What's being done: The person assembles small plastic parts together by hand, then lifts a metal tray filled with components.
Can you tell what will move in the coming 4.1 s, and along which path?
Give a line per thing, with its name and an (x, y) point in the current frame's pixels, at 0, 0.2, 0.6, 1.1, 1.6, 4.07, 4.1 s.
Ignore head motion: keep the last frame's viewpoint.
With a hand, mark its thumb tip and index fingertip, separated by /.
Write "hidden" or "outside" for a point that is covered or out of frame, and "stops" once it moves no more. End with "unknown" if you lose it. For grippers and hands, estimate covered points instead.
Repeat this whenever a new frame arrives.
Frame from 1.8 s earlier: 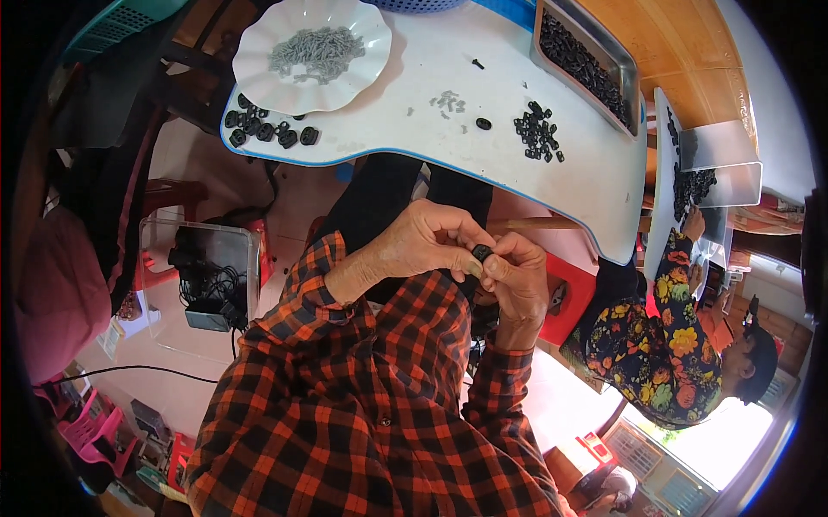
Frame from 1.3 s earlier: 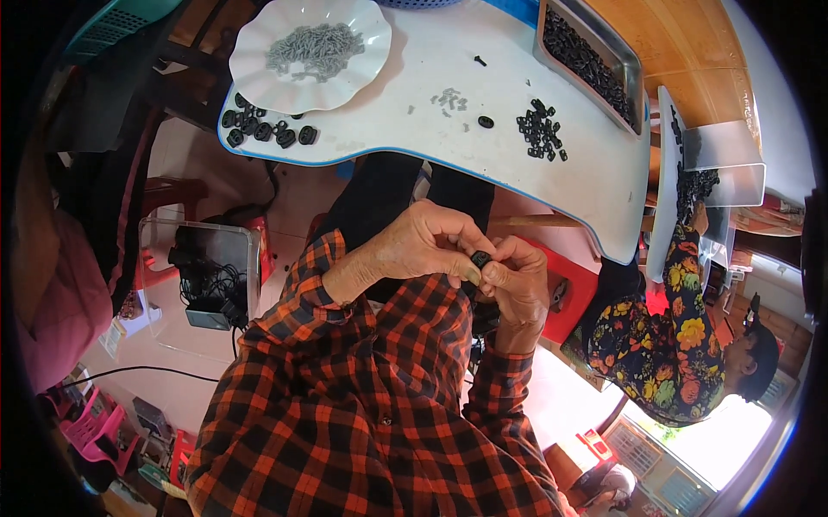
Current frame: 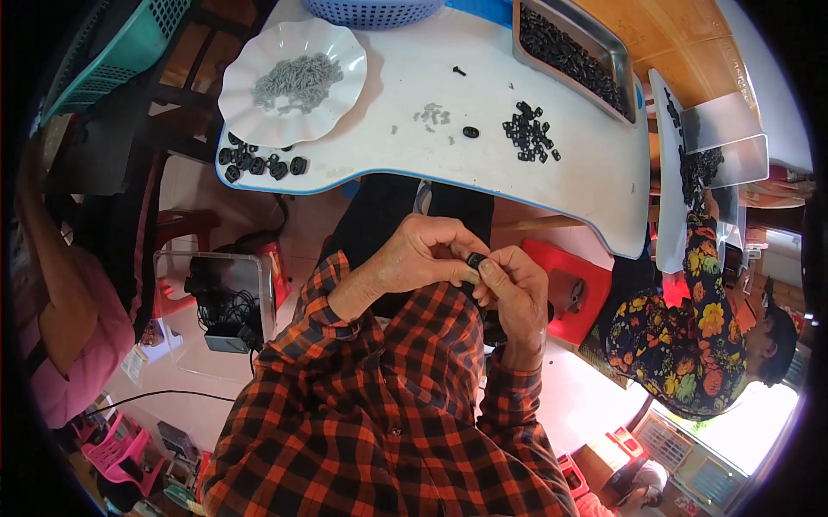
left hand: (475, 275)/(484, 253) (476, 272)/(483, 247) (474, 265)/(483, 244) (476, 270)/(482, 251) (475, 274)/(481, 256) (467, 264)/(476, 237) (466, 262)/(476, 236)

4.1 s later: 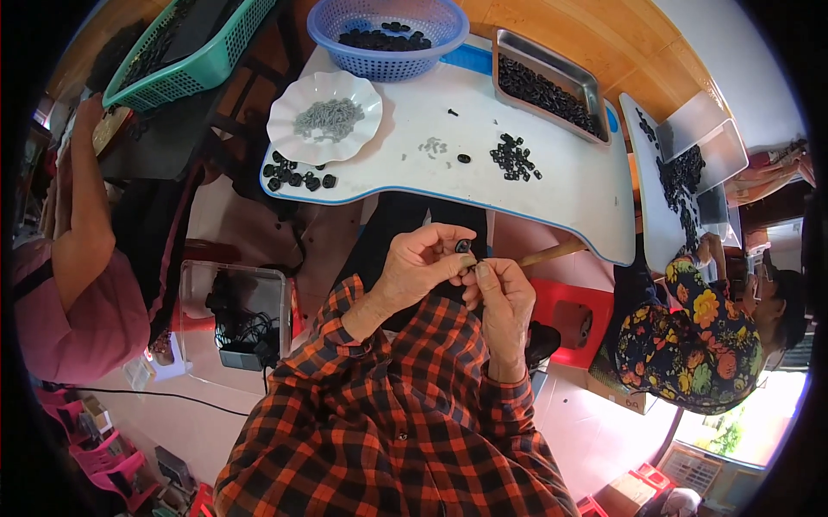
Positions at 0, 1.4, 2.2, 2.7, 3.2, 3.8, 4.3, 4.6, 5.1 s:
black plastic buckle assembly: (463, 247) (466, 253) (470, 262) (471, 265) (470, 268) stops
left hand: (464, 259)/(470, 237) (466, 265)/(473, 242) (470, 275)/(478, 254) (472, 277)/(479, 257) (471, 281)/(477, 261) (472, 286)/(477, 266) stops
right hand: (486, 265)/(477, 268) (482, 262)/(477, 269) (483, 265)/(480, 274) (482, 268)/(480, 275) (481, 268)/(478, 275) (483, 271)/(481, 279) (482, 274)/(481, 285) (485, 270)/(479, 276) (484, 273)/(481, 285)

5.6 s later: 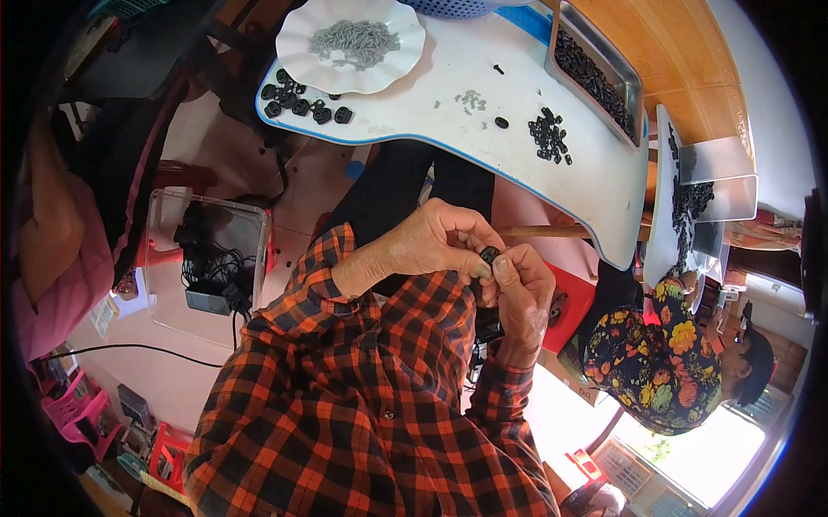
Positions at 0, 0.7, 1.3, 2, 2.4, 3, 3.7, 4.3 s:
black plastic buckle assembly: (489, 255) (492, 251) (488, 262) (490, 259) (488, 263) (481, 237) hidden hidden
left hand: (488, 270)/(499, 251) (490, 266)/(499, 245) (483, 278)/(496, 258) (486, 278)/(495, 256) (486, 280)/(497, 259) (482, 244)/(493, 231) outside (404, 148)/(406, 138)
right hand: (504, 258)/(498, 266) (504, 256)/(501, 266) (496, 264)/(500, 268) (503, 259)/(493, 265) (502, 263)/(494, 271) (492, 243)/(482, 248) (453, 237)/(451, 242) (450, 203)/(450, 200)

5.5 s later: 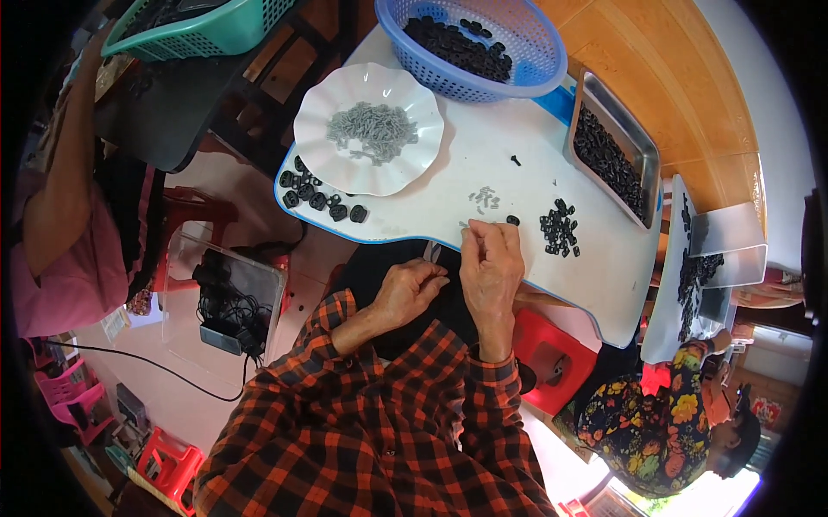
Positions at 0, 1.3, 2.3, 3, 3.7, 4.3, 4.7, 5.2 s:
tiny grey pin: (462, 224) (479, 253) (497, 244) hidden hidden hidden hidden hidden
left hand: (444, 282)/(442, 273) (464, 263)/(472, 257) (478, 254)/(477, 252) (483, 251)/(493, 235) (491, 279)/(491, 281) stops
right hand: (472, 235)/(475, 227) (482, 265)/(473, 265) (509, 262)/(512, 262) (508, 266)/(513, 266) (547, 267)/(549, 265) (549, 272)/(554, 265) (542, 267)/(546, 258) (540, 262)/(545, 259)

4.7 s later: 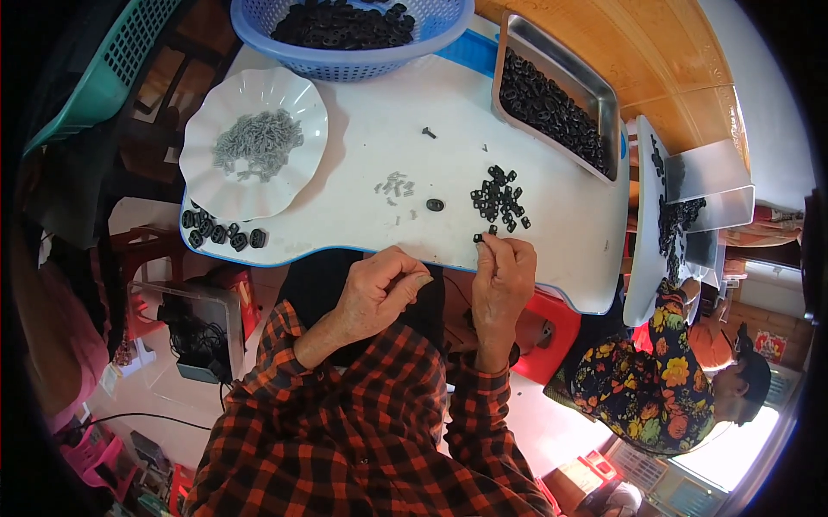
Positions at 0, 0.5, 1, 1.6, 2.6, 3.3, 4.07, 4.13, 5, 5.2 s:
small black plastic insert: (477, 238) (472, 241) (443, 266) (391, 284) (384, 285) (385, 288) (396, 285) (397, 284) (414, 290) (420, 292)
left hand: (423, 277)/(419, 279) (420, 276)/(423, 279) (402, 262)/(414, 272) (397, 262)/(409, 272) (399, 269)/(403, 277) (404, 271)/(408, 275) (405, 269)/(413, 275) (406, 270)/(414, 275) (412, 275)/(420, 276) (417, 275)/(423, 278)
right hand: (487, 248)/(490, 238) (484, 244)/(488, 239) (464, 260)/(462, 255) (428, 278)/(428, 267) (417, 285)/(427, 279) (423, 287)/(425, 280) (430, 285)/(432, 277) (432, 285)/(434, 276) stops

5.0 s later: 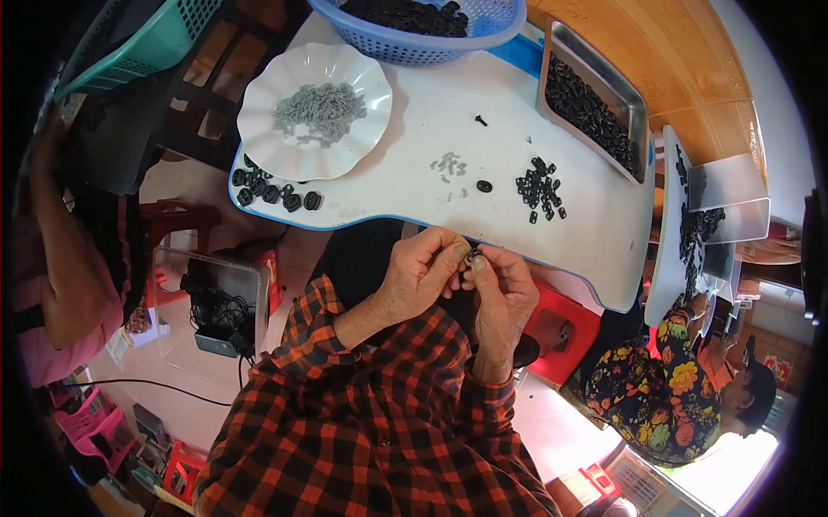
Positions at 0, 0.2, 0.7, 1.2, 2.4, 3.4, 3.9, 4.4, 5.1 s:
black oval plastic cap: (484, 186) (484, 186) hidden hidden (468, 239) (469, 249) (476, 246) (466, 243) (466, 241)
small black plastic insert: (474, 252) (475, 253) (493, 255) (502, 254) (497, 246) (486, 250) (485, 248) (481, 248) (477, 248)
left hand: (459, 249)/(466, 252) (464, 249)/(468, 253) (480, 196)/(483, 183) (484, 201)/(484, 187) (465, 252)/(480, 226) (467, 261)/(478, 236) (462, 248)/(473, 236) (464, 255)/(475, 229) (462, 253)/(476, 227)
right hand: (480, 261)/(483, 248) (480, 261)/(484, 250) (496, 261)/(502, 256) (505, 260)/(509, 254) (500, 254)/(508, 240) (491, 261)/(496, 248) (488, 262)/(493, 247) stops

